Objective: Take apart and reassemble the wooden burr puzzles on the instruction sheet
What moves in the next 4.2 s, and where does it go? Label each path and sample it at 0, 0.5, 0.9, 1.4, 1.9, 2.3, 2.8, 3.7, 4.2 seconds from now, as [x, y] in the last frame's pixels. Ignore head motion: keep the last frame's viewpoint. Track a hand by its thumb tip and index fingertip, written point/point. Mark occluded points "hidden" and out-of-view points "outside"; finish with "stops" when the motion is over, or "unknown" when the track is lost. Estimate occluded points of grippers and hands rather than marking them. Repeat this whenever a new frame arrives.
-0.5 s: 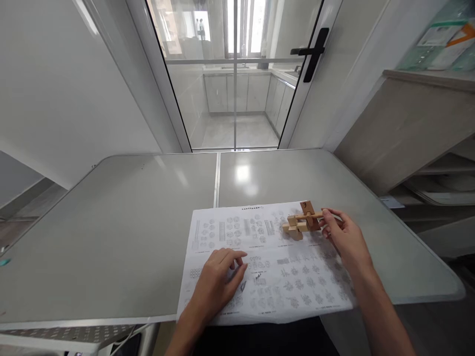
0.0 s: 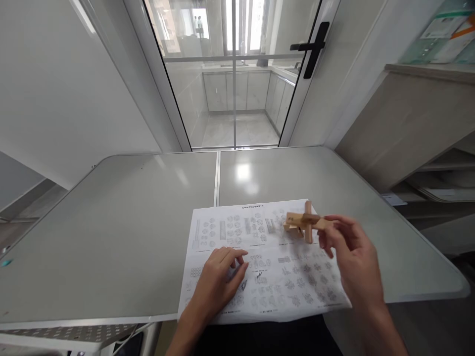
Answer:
wooden puzzle slat with narrow slot: [308, 222] [246, 265] [245, 271] [248, 268] [248, 261] [255, 257] [260, 255] [252, 250] hidden
wooden puzzle slat with wide notched slot: [310, 218] [244, 261] [242, 262] [239, 264] [241, 266] [245, 261] [226, 245] [226, 248] [233, 260]
wooden puzzle slat with side notch: [298, 221] [253, 262] [251, 266] [252, 267] [252, 270] [260, 261] [237, 251] [220, 249] [224, 253]
left hand: [243, 264]/[249, 257] [262, 303]/[242, 235] [259, 294]/[246, 246] [263, 307]/[248, 242] [260, 296]/[250, 243] [244, 265]/[252, 260] [228, 251]/[230, 255] [218, 242]/[224, 244] [219, 244]/[229, 251]
right hand: [325, 224]/[322, 220] [262, 260]/[257, 255] [257, 263]/[252, 261] [255, 267]/[248, 263] [247, 272]/[250, 256] [254, 263]/[257, 254] [257, 257]/[263, 250] [240, 265]/[251, 231] [234, 271]/[235, 232]

